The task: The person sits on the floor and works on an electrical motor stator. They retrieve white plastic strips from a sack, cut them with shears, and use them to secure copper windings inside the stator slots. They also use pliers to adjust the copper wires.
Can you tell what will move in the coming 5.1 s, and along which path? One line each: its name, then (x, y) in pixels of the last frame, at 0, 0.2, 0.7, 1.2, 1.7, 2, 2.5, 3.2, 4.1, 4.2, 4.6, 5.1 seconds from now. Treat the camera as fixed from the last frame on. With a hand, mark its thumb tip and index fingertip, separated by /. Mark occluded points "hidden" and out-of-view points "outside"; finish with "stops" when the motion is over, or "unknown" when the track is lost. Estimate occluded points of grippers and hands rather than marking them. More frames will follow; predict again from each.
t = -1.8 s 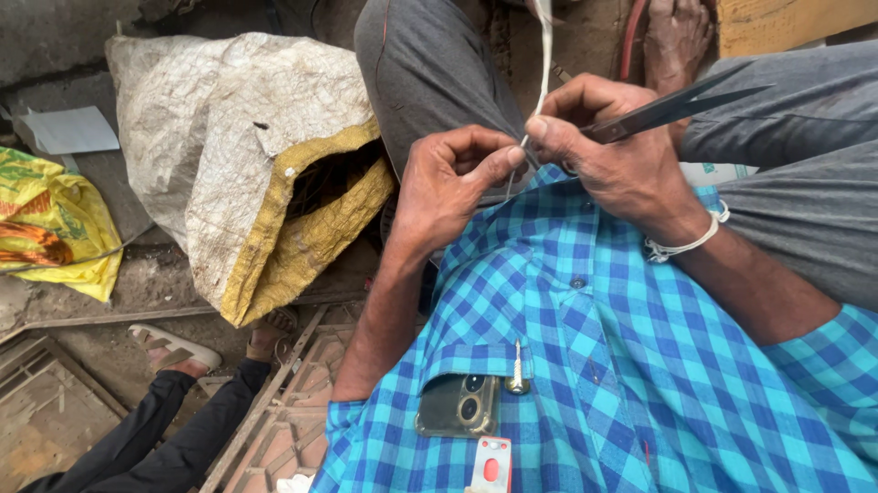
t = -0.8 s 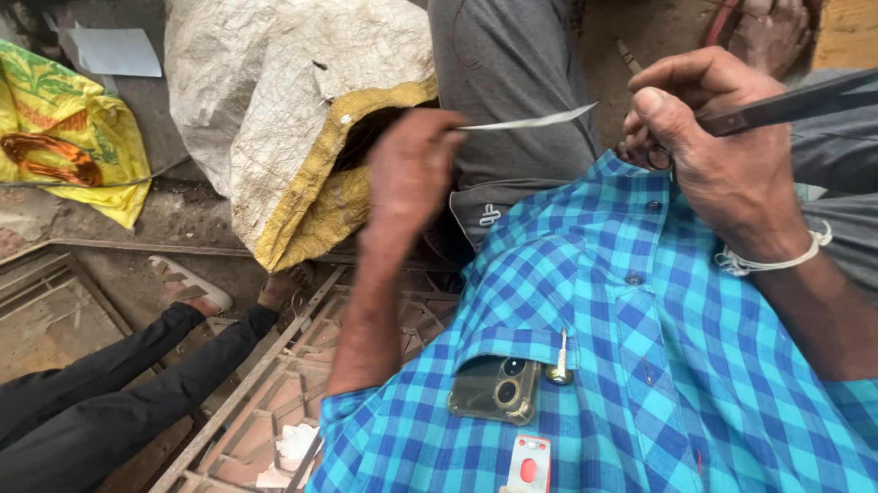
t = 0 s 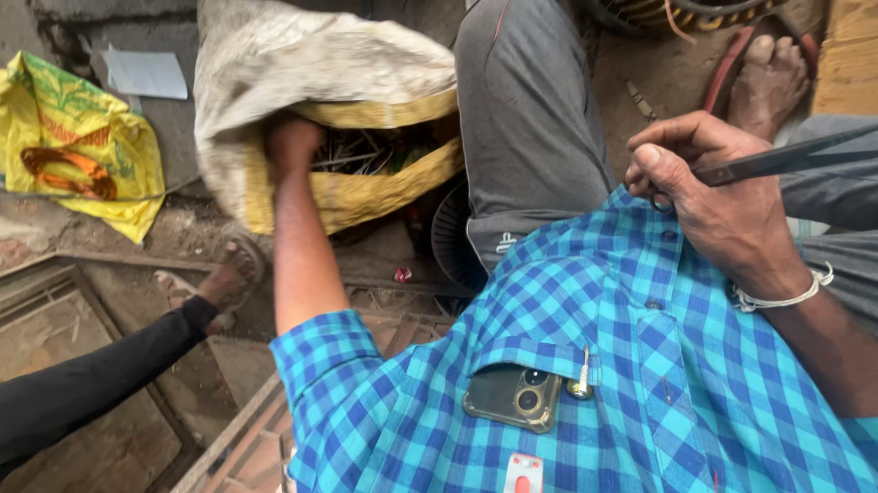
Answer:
metal shears: (761, 164) (760, 164) (738, 131) (748, 113) (752, 108) (747, 97) (582, 47) (437, 3) (477, 30) (483, 34) (423, 158) (494, 197)
white woven sack with yellow rim: (322, 110) (319, 96) (310, 113) (303, 115) (311, 127) (304, 120) (346, 129) (367, 100) (377, 90) (379, 89) (372, 101) (372, 113)
bunch of white strips: (350, 151) hidden hidden hidden hidden hidden hidden (442, 138) (399, 154) stops
left hand: (299, 118)/(304, 123) (288, 105)/(292, 108) (258, 106)/(257, 106) (289, 118)/(285, 116) (294, 122)/(286, 120) (306, 130)/(296, 127) (359, 156)/(345, 149) (439, 202)/(435, 180) (427, 193)/(403, 147) (402, 166)/(391, 133) (358, 129)/(366, 113) (336, 105)/(324, 95)
right hand: (646, 148)/(639, 142) (649, 151)/(639, 145) (636, 132)/(625, 131) (645, 124)/(641, 127) (658, 125)/(657, 129) (649, 120)/(644, 123) (418, 257)/(409, 245) (429, 20)/(432, 19) unknown

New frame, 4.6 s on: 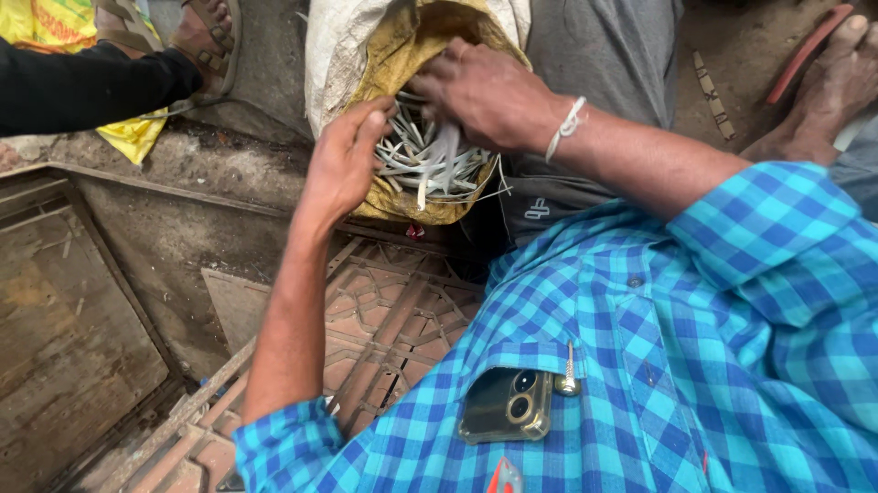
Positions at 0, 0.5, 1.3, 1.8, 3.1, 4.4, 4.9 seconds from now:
metal shears: (442, 151) (510, 199) (512, 191) (511, 186) (507, 182) outside outside
white woven sack with yellow rim: (398, 89) (396, 97) (392, 104) (391, 109) (394, 90) (418, 62) (418, 62)
long white sleeve strip: hidden hidden hidden hidden (332, 120) (689, 142) (845, 160)
left hand: (378, 113)/(386, 95) (353, 79)/(341, 66) (382, 124)/(400, 107) (352, 133)/(368, 118) (271, 79)/(271, 84) (589, 161)/(596, 129) (655, 155)/(653, 144)
right hand: (429, 110)/(420, 80) (477, 176)/(465, 162) (476, 171)/(457, 148) (475, 172)/(458, 149) (471, 168)/(454, 140) (800, 132)/(738, 135) outside/(877, 166)

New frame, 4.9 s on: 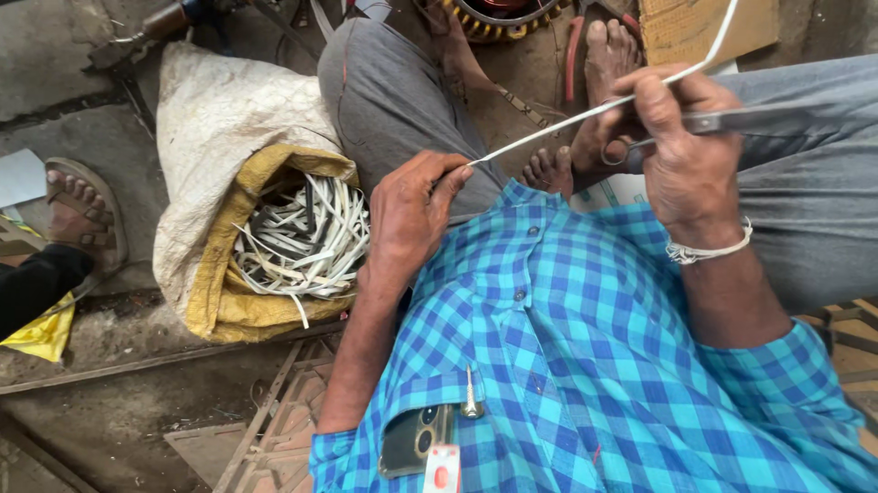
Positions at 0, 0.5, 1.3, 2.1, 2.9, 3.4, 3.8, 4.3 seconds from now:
metal shears: (720, 122) (817, 111) (577, 223) (572, 221) (563, 233) stops
long white sleeve strip: (597, 110) (671, 112) (580, 125) (655, 141) (682, 140) (681, 146) (679, 159) (678, 159)
left hand: (466, 171)/(462, 163) (488, 165)/(483, 153) (500, 176)/(497, 167) (492, 182)/(489, 165) (520, 191)/(517, 179) (480, 178)/(480, 166) (522, 192)/(519, 179) (495, 181)/(492, 171)
right hand: (654, 87)/(626, 101) (870, 66)/(808, 51) (535, 190)/(539, 167) (532, 191)/(538, 175) (531, 201)/(534, 177) (538, 190)/(544, 171) (533, 200)/(537, 178) (534, 188)/(540, 173)

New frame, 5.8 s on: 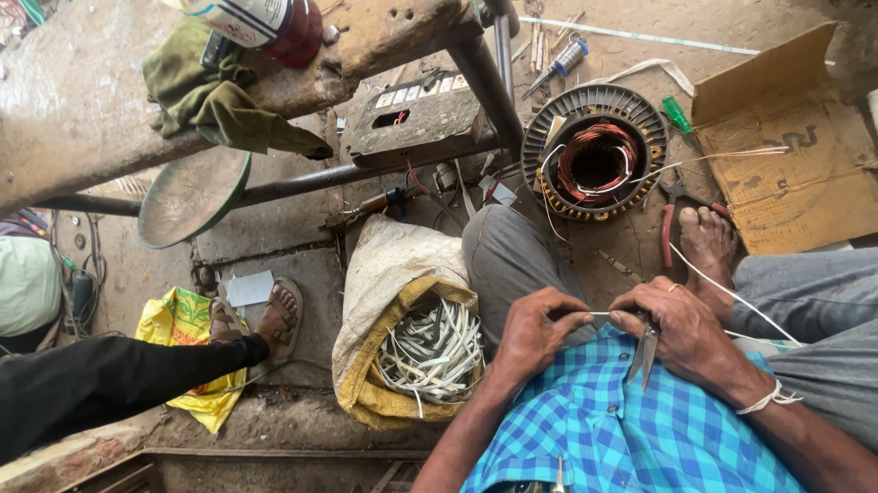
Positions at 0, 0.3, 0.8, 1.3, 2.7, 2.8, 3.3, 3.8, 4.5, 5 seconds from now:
metal shears: (646, 342) (644, 345) (657, 344) (661, 331) (597, 298) (590, 281) (613, 273) (620, 270) (613, 263) (623, 270)
long white sleeve strip: (761, 315) (767, 317) (736, 319) (679, 279) (647, 263) (652, 255) (689, 260) (703, 254) (692, 257) (705, 256)
left hand: (591, 319)/(588, 310) (598, 323)/(597, 315) (549, 302)/(543, 292) (600, 302)/(603, 294) (549, 236)/(551, 227) (547, 228)/(549, 219) (577, 250)/(576, 237) (569, 153)/(578, 138) (560, 88)/(553, 104) (514, 143)/(512, 128)
right hand: (611, 320)/(618, 312) (611, 325)/(612, 312) (620, 320)/(622, 313) (620, 311)/(618, 298) (599, 330)/(601, 291) (604, 331)/(597, 290) (604, 344)/(603, 295) (611, 340)/(615, 288) (608, 345)/(613, 295) (613, 338)/(617, 290)

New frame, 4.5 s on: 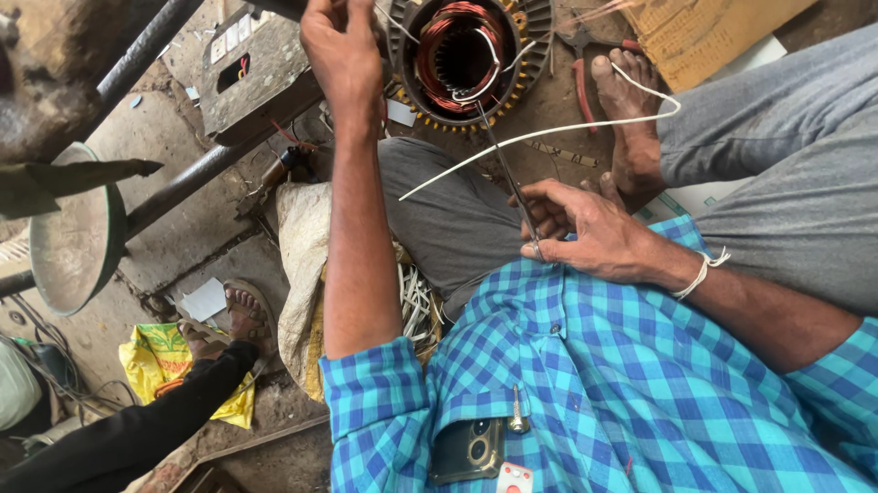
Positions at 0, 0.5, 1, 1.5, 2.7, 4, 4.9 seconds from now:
metal shears: (505, 167) (516, 170) (512, 173) (512, 172) (580, 167) outside outside
long white sleeve strip: (576, 126) (587, 120) (573, 123) (582, 125) (589, 109) (547, 229) (547, 229)
short white sleeve piece: hidden hidden hidden hidden (464, 146) (312, 7) outside
left hand: outside/(368, 13) (339, 83)/(332, 66) (465, 166)/(463, 142) (473, 166)/(480, 148) (486, 183)/(488, 169) (284, 60)/(258, 41) outside
right hand: (529, 254)/(520, 198) (530, 246)/(521, 192) (523, 246)/(515, 194) (521, 251)/(516, 195) (518, 199)/(519, 187) (320, 28)/(328, 28) outside

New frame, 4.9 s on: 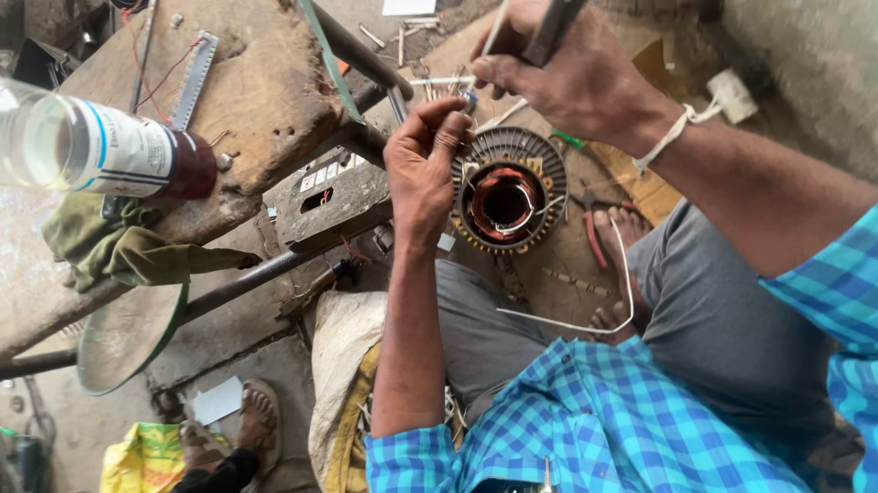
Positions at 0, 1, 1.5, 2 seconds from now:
metal shears: (551, 30) (546, 58) (517, 79) (459, 152)
short white sleeve piece: (494, 30) (483, 58) (481, 72) hidden
left hand: (460, 119)/(463, 102) (468, 121)/(469, 106) (461, 139)/(451, 110) (470, 168)/(469, 157)
right hand: (481, 71)/(488, 63) (479, 80)/(476, 77) (469, 101)/(492, 99) (459, 148)/(478, 135)

